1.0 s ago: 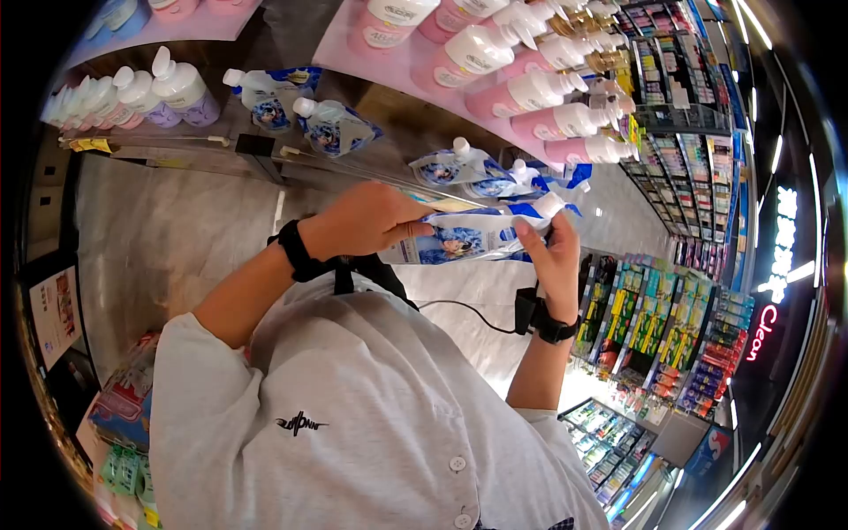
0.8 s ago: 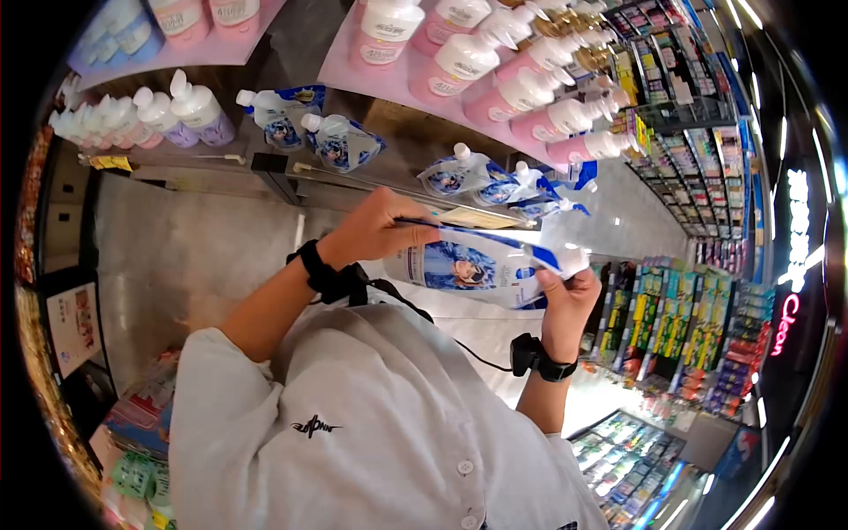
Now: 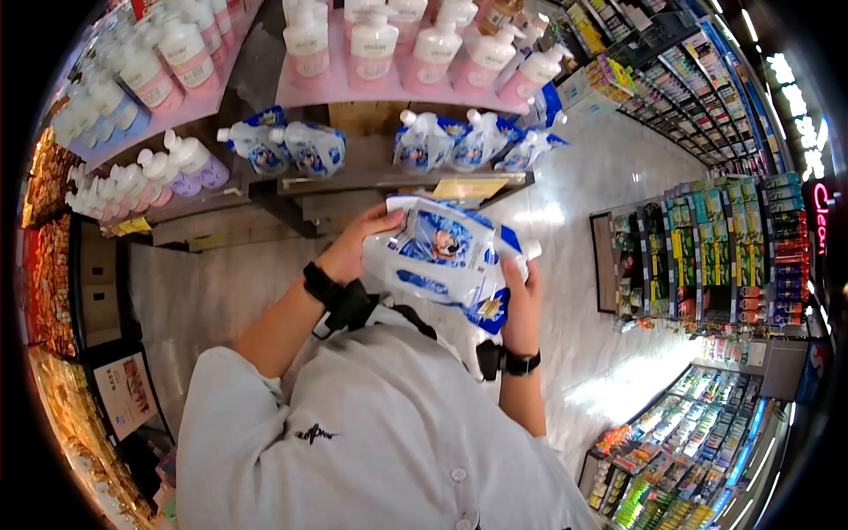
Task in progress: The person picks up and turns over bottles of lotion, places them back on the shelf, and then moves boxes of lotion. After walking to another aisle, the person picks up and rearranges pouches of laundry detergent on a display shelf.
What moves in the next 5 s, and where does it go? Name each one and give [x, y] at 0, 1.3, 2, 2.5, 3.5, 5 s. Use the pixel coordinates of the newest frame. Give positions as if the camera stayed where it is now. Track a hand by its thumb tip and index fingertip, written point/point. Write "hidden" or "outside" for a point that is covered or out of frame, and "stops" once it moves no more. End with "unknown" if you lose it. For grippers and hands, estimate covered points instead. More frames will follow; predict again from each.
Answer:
blue and white spouted detergent pouch: [444, 258] [361, 135] [354, 127] [369, 135] [306, 125] [301, 122]
blue and white spouted detergent pouch: [314, 148] [302, 154] [293, 152] [299, 150] [259, 139] [260, 159]
left hand: [401, 209]/[415, 204] [293, 131]/[304, 129] [288, 127]/[298, 123] [300, 126]/[311, 122] [249, 112]/[245, 99] [222, 144]/[222, 140]
right hand: [509, 255]/[507, 243] [365, 140]/[361, 134] [359, 123]/[356, 121] [373, 133]/[371, 132] [326, 138]/[318, 110] [258, 130]/[256, 128]

